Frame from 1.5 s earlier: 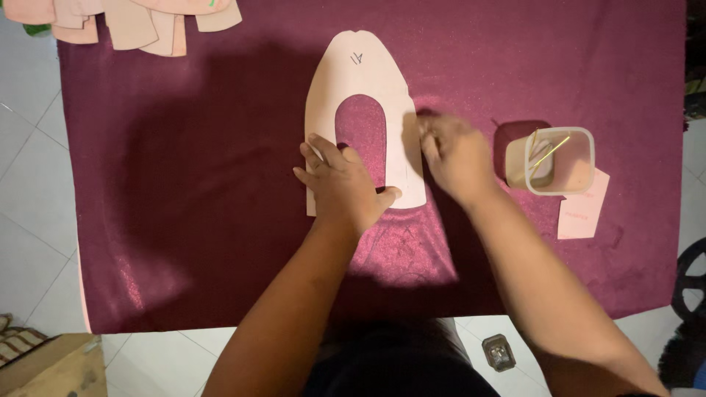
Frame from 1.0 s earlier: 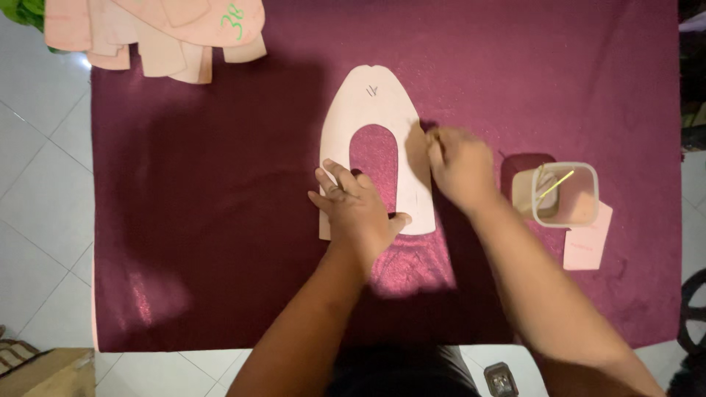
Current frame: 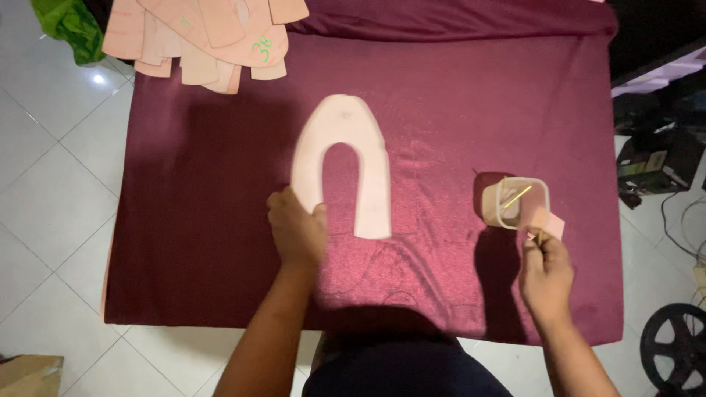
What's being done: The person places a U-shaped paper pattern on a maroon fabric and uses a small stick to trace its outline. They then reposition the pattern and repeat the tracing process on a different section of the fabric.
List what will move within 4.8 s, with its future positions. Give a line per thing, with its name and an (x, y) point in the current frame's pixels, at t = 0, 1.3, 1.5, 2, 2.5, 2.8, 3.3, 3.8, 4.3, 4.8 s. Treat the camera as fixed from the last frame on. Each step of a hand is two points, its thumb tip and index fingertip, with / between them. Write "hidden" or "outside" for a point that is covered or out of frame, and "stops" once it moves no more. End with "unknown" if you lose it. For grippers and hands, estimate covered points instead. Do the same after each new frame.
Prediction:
U-shaped pink paper pattern: (343, 129) (316, 211) (362, 189) (498, 290) (484, 284) (478, 286) (463, 282) stops
thin gold tracing stick: (539, 236) (576, 179) (531, 236) (549, 270) (524, 269) (518, 263) (429, 172) (383, 102) stops
small pink paper pattern piece: (546, 226) (536, 239) (541, 229) stops
left hand: (320, 208)/(291, 195) (320, 342)/(314, 325) (339, 329)/(338, 309) (395, 299)/(385, 260) (299, 275)/(283, 251) (251, 242)/(233, 220) (252, 199)/(217, 182) (261, 194)/(228, 178) stops
right hand: (529, 242)/(527, 235) (558, 179)/(554, 186) (530, 236)/(511, 247) (525, 279)/(522, 275) (502, 274)/(512, 287) (495, 276)/(525, 268) (415, 175)/(406, 187) (382, 103)/(382, 100) (379, 105)/(379, 104) (378, 104)/(377, 104)

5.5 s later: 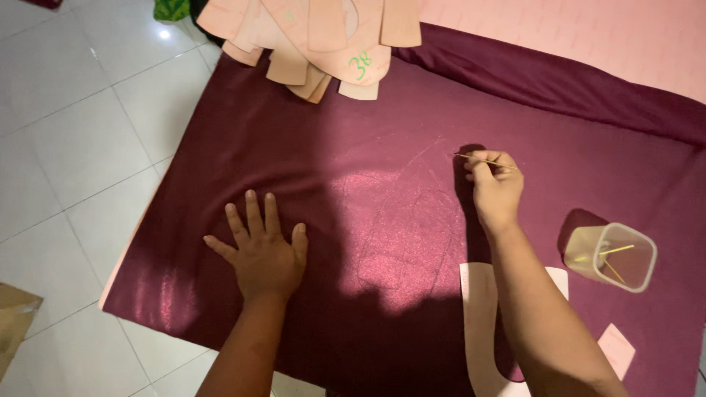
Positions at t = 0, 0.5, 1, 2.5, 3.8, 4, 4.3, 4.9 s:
thin gold tracing stick: (481, 161) (476, 161) (478, 161) (486, 159) (377, 377) (376, 379) (378, 384) (380, 388)
left hand: (301, 229)/(266, 196) (302, 228)/(267, 197) (303, 228)/(268, 197) (307, 230)/(273, 199) (299, 234)/(255, 199) (302, 236)/(256, 201) (304, 239)/(257, 202) (306, 243)/(261, 208)
right hand: (477, 160)/(474, 156) (467, 160)/(467, 159) (470, 162)/(469, 162) (476, 159)/(475, 161) (365, 372)/(369, 371) (365, 372)/(367, 372) (363, 378)/(367, 381) (370, 382)/(374, 384)

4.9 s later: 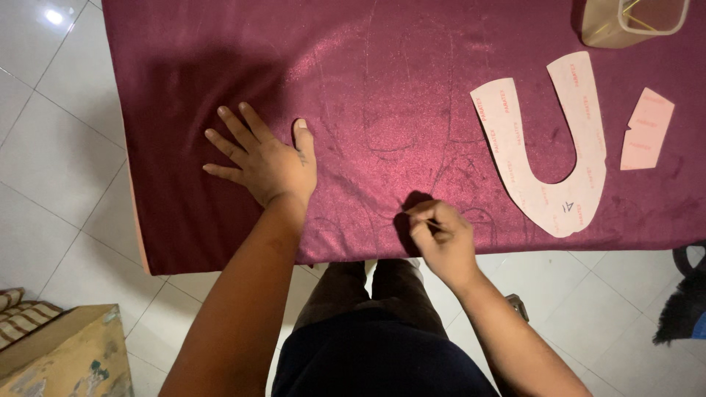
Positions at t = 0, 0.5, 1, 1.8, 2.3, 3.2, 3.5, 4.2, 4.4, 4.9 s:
U-shaped pink paper pattern: (561, 196) (561, 196) (561, 196) (561, 196) (561, 196) (561, 196) (561, 196) (561, 196) (561, 196) (563, 166)
thin gold tracing stick: (426, 222) (436, 218) (439, 221) (569, 227) (699, 97) outside (628, 73) (650, 153) (646, 155) (648, 142)
translucent plastic container with sticks: (633, 19) (633, 19) (633, 19) (633, 19) (633, 19) outside outside stops
left hand: (301, 121)/(241, 107) (306, 125)/(246, 111) (313, 129)/(254, 115) (316, 142)/(264, 123) (495, 185)/(480, 151) (489, 160)/(466, 124) (491, 158)/(468, 123) (505, 168)/(498, 151) (494, 152)/(475, 165) (527, 159)/(514, 138)
right hand: (415, 221)/(419, 220) (423, 217)/(424, 217) (425, 221)/(427, 219) (563, 221)/(557, 210) (683, 91)/(674, 89) outside (614, 82)/(609, 89) (639, 162)/(650, 146) (630, 161)/(630, 152) (620, 147)/(617, 152)

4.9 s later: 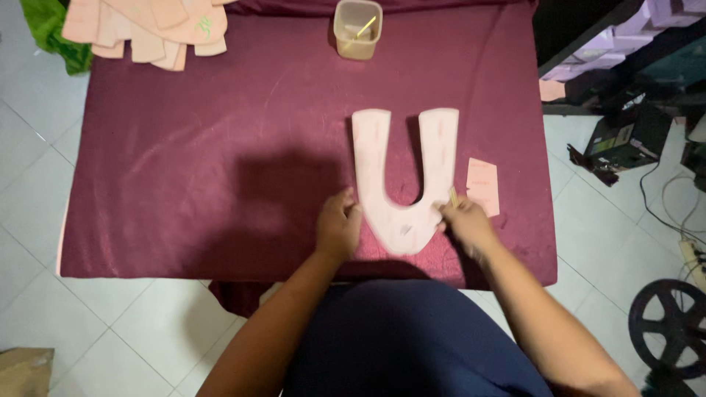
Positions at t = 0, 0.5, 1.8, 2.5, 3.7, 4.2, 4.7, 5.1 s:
U-shaped pink paper pattern: (405, 218) (428, 185) (400, 211) stops
thin gold tracing stick: (453, 198) (485, 170) (451, 189) (452, 191) stops
left hand: (358, 206)/(352, 190) (349, 229)/(346, 204) (352, 210)/(355, 185) (351, 207)/(356, 182) (349, 203)/(355, 182) (351, 207)/(357, 184) stops
right hand: (434, 202)/(435, 206) (464, 173)/(463, 176) (439, 191)/(438, 183) (441, 196)/(440, 182) (437, 197)/(440, 184) stops

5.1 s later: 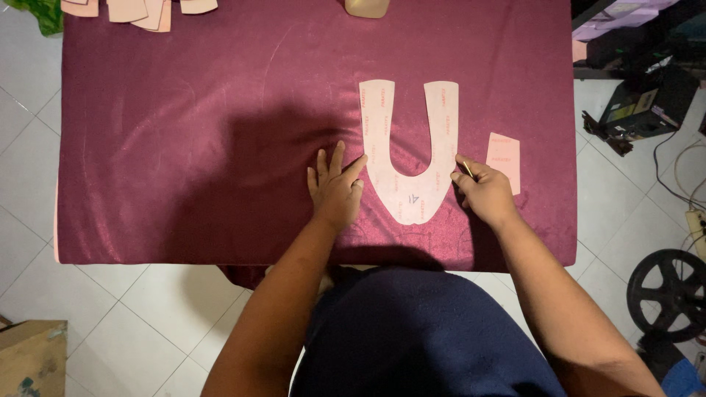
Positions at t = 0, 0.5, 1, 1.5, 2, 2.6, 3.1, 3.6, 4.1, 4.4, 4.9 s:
left hand: (359, 185)/(365, 159) (360, 185)/(367, 160) (361, 185)/(367, 159) (363, 186)/(367, 160) (371, 174)/(371, 143) (359, 155)/(358, 127) (351, 150)/(361, 128) (353, 149)/(362, 128) (363, 162)/(363, 128) stops

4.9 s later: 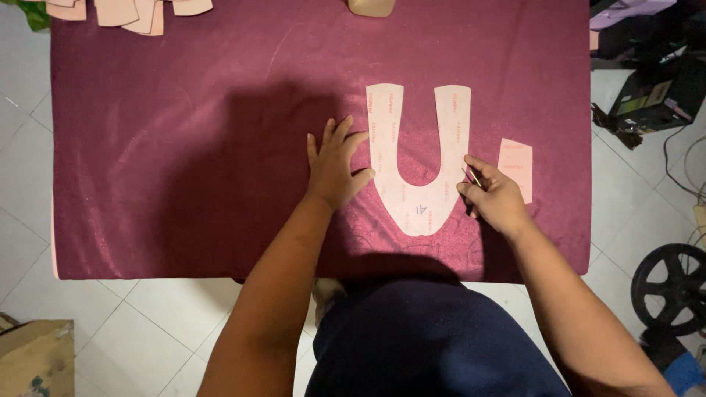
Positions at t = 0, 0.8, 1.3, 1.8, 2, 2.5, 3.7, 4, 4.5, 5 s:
thin gold tracing stick: (474, 176) (473, 177) (475, 180) (473, 180) (473, 181) (471, 182) (390, 150) (388, 135) (383, 110) (380, 94)
left hand: (371, 175)/(366, 138) (374, 182)/(367, 139) (377, 194)/(370, 142) (378, 192)/(372, 142) (376, 193)/(370, 143) (376, 191)/(374, 160) (408, 222)/(389, 191) (406, 215)/(399, 195) (399, 186)/(396, 176) (391, 179)/(385, 151)
right hand: (459, 188)/(466, 158) (460, 191)/(466, 160) (462, 192)/(466, 161) (461, 192)/(466, 162) (462, 192)/(466, 161) (460, 193)/(466, 161) (380, 153)/(384, 152) (383, 169)/(387, 166) (376, 111)/(379, 109) (375, 95)/(377, 95)

